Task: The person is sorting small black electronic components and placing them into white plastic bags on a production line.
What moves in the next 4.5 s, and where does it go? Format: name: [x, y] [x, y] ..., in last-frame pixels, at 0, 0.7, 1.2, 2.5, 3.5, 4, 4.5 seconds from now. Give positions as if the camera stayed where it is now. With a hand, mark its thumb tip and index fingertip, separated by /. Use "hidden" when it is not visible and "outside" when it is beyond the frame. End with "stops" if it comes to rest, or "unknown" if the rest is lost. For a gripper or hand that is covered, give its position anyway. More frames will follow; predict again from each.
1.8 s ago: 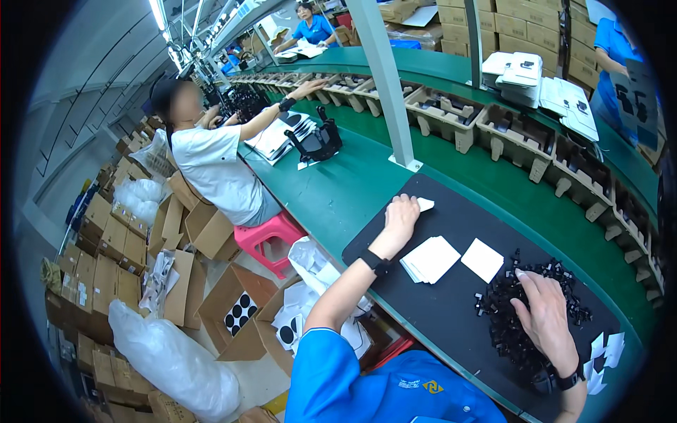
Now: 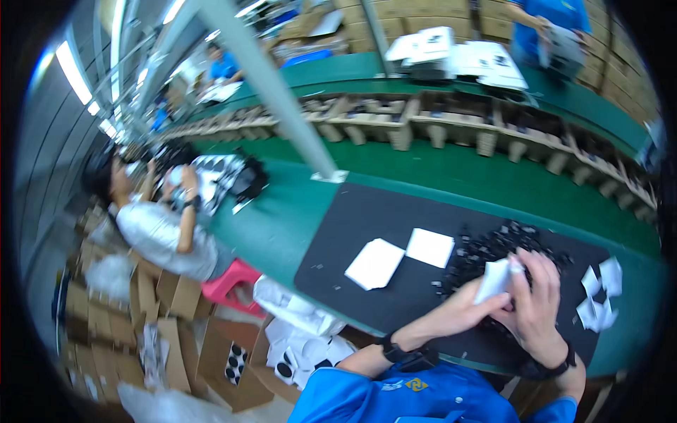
stack of white bags: [494, 281] [508, 296] [481, 257] [606, 291] [568, 222] [547, 244] hidden
small filled white bag: hidden hidden [608, 267] [608, 267] [553, 266] [646, 238] hidden
small filled white bag: hidden hidden [601, 247] [601, 247] [601, 247] [578, 254] hidden
left hand: [503, 295]/[511, 272] [508, 308]/[518, 296] [483, 274]/[491, 258] [593, 321]/[595, 309] [569, 243]/[571, 215] [542, 261]/[554, 231] [586, 229]/[570, 220]
right hand: [495, 304]/[513, 263] [508, 328]/[521, 287] [485, 284]/[504, 257] [622, 306]/[618, 299] [568, 271]/[569, 267] [657, 245]/[657, 243] unknown

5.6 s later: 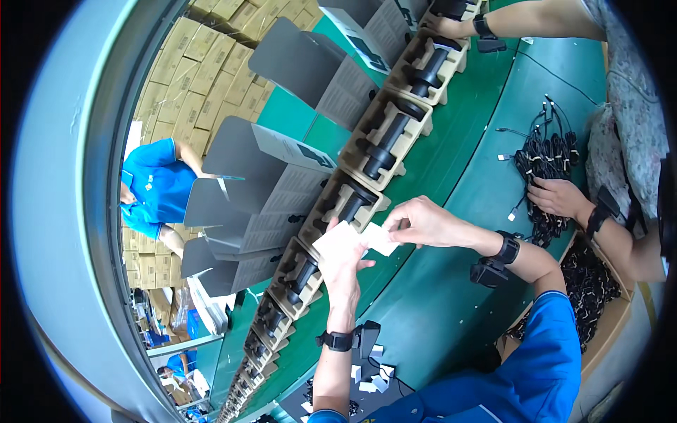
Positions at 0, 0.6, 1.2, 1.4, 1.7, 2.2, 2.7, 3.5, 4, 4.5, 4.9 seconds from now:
stack of white bags: [337, 244] [315, 371] [337, 393] [339, 375] [347, 365] [319, 372] [308, 367] outside [320, 405] [288, 377] hidden
small filled white bag: [379, 239] [405, 112] hidden hidden hidden hidden hidden hidden hidden hidden hidden
small filled white bag: [377, 350] [377, 350] [377, 350] [360, 367] [353, 370] [362, 191] hidden hidden hidden hidden hidden
small filled white bag: [355, 373] [355, 373] [355, 373] [355, 373] [355, 373] [326, 384] [316, 382] [342, 241] hidden hidden hidden
left hand: [364, 244]/[336, 221] [326, 368]/[323, 366] [350, 388]/[343, 387] [355, 377]/[337, 369] [357, 371]/[343, 358] [333, 374]/[316, 366] [325, 368]/[307, 356] outside/[327, 422] [327, 405]/[326, 401] [294, 377]/[291, 373] [290, 337]/[280, 331]
right hand: [392, 235]/[389, 231] [413, 112]/[414, 112] [373, 348]/[380, 330] [372, 355]/[374, 334] [364, 349]/[365, 341] [375, 179]/[375, 176] [350, 274]/[345, 259] [343, 236]/[349, 230] [382, 365]/[392, 364] [351, 337]/[355, 329] [328, 287]/[320, 274]

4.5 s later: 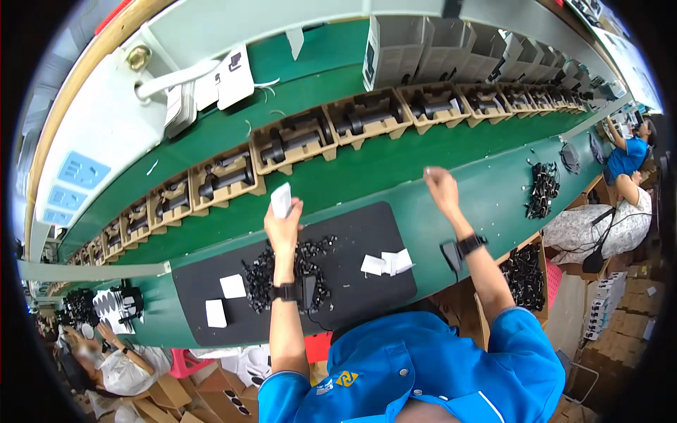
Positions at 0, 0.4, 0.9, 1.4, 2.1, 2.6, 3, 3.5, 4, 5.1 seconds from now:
stack of white bags: [281, 201] hidden hidden hidden hidden hidden hidden [338, 223] [330, 179] [292, 222]
small filled white bag: [403, 260] [403, 260] [403, 260] [403, 260] [370, 183] [366, 92] [413, 89] hidden hidden hidden
small filled white bag: [372, 265] [372, 265] [372, 265] [372, 265] [348, 195] [362, 250] [358, 234] [365, 215] [374, 189] hidden
left hand: [299, 203]/[291, 196] [332, 145]/[319, 132] [347, 135]/[337, 145] [336, 110]/[329, 107] [359, 198]/[338, 180] [354, 257]/[352, 241] [360, 244]/[352, 228] [355, 228]/[348, 212] [350, 187]/[346, 174] [308, 220]/[305, 214]
right hand: [425, 175]/[428, 172] [402, 128]/[406, 113] [401, 142]/[405, 125] [428, 208]/[432, 195] [370, 189]/[373, 191] [373, 96]/[377, 94] [418, 90]/[420, 91] [445, 83]/[446, 83] [375, 180]/[371, 178] [477, 114]/[482, 113]

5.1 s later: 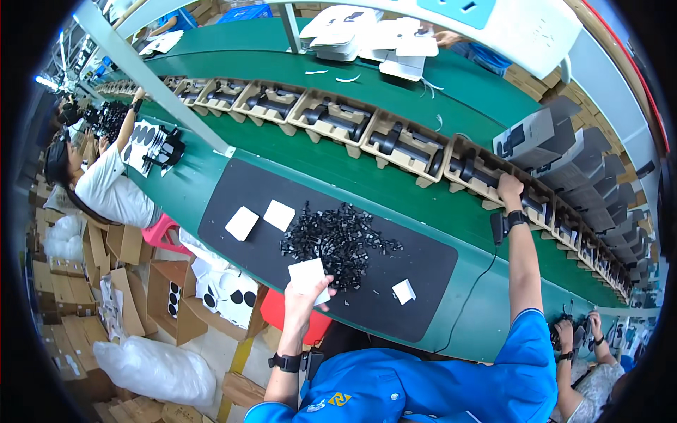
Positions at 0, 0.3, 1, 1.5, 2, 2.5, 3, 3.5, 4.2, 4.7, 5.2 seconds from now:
stack of white bags: [308, 278] [356, 255] [376, 255] [376, 255] [383, 272] [388, 264] [374, 266] [327, 300] [324, 282] [356, 266] [377, 272]
small black component: hidden hidden hidden hidden hidden hidden hidden hidden [385, 189] [402, 240] hidden
left hand: [324, 279]/[321, 272] [356, 255]/[371, 242] [382, 264]/[391, 250] [385, 266]/[395, 252] [392, 273]/[396, 257] [392, 275]/[396, 248] [386, 279]/[392, 269] [345, 312]/[341, 289] [351, 300]/[341, 271] [376, 278]/[364, 233] [393, 288]/[387, 238]
right hand: [499, 180]/[502, 179] [417, 252]/[421, 204] [392, 278]/[388, 240] [392, 281]/[387, 247] [392, 280]/[390, 259] [393, 278]/[390, 265] [392, 280]/[388, 263] [352, 310]/[347, 300] [394, 205]/[388, 187] [418, 237]/[411, 233] [411, 290]/[400, 278]

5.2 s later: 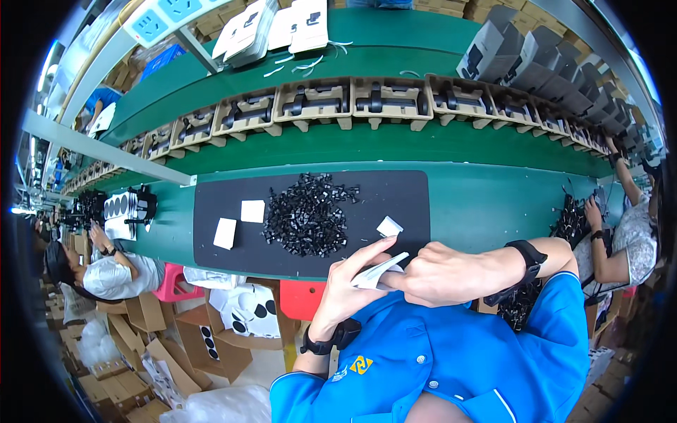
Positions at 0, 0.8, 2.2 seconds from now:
stack of white bags: [378, 272] [352, 265] [264, 319]
small white bag: [368, 280] [390, 259] [434, 158]
left hand: [394, 288]/[389, 238] [376, 271]/[356, 234] [280, 314]/[260, 299]
right hand: [412, 291]/[401, 279] [398, 266]/[393, 257] [436, 161]/[443, 164]

